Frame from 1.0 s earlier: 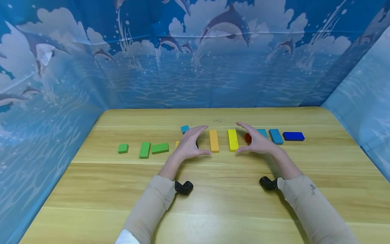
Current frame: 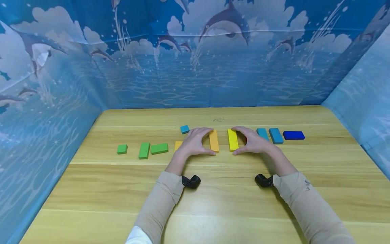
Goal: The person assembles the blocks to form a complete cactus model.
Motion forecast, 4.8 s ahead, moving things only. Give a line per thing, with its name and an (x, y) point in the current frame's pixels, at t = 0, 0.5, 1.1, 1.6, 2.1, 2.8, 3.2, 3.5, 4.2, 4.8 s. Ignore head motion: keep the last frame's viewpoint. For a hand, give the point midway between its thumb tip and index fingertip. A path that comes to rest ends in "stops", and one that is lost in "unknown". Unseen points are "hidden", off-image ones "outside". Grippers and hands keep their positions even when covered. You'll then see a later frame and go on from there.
long orange block: (214, 140) (216, 144) (222, 171) (225, 191) (227, 197) stops
long yellow block: (233, 140) (233, 140) (233, 140) (233, 140) (232, 140) (231, 141) (226, 151) (225, 157) (225, 161) (224, 165)
left hand: (221, 141) (224, 144) (228, 172) (232, 192) (234, 199) (234, 200) (235, 201) (235, 197) (234, 189) (231, 184)

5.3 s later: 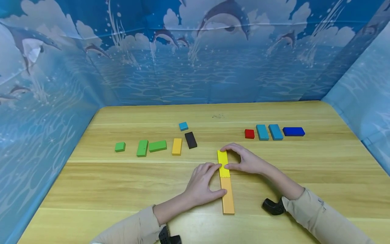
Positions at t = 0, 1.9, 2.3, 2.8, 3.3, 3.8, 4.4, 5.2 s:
small red block: (249, 134) (249, 133) (240, 135) (221, 142) stops
right hand: (228, 159) (257, 134) (246, 135) (228, 142) (228, 141) (228, 143) (228, 144) (270, 125)

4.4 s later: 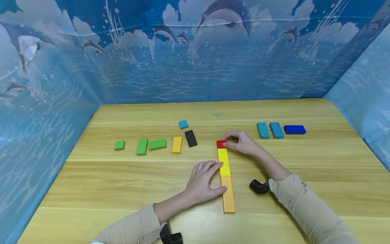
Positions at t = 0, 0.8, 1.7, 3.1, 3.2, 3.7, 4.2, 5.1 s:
dark blue block: (295, 129) (295, 129) (295, 128) (263, 139) (256, 144) (241, 156) stops
right hand: (229, 143) (271, 123) (306, 128) (273, 140) (267, 144) (250, 156) (248, 157) (250, 152)

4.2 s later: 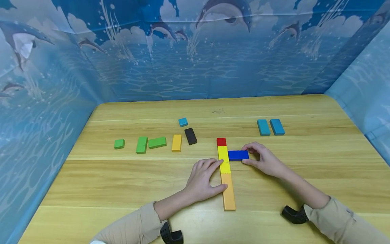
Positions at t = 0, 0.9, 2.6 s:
right hand: (248, 155) (250, 150) (285, 125)

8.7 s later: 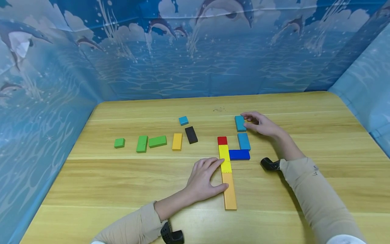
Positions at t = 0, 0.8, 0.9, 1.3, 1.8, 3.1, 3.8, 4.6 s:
short orange block: (177, 142) (177, 142) (177, 142) (177, 142) (177, 142) (177, 142) (177, 141) (202, 123)
right hand: (249, 119) (249, 122) (248, 122) (249, 122) (249, 133) stops

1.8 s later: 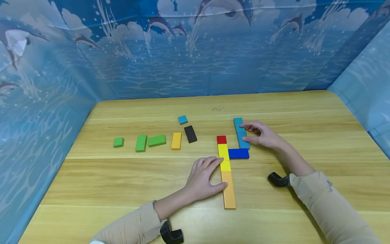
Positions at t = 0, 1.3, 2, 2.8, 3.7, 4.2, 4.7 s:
short orange block: (176, 141) (176, 141) (176, 141) (202, 122) (217, 124) (218, 124) (220, 126)

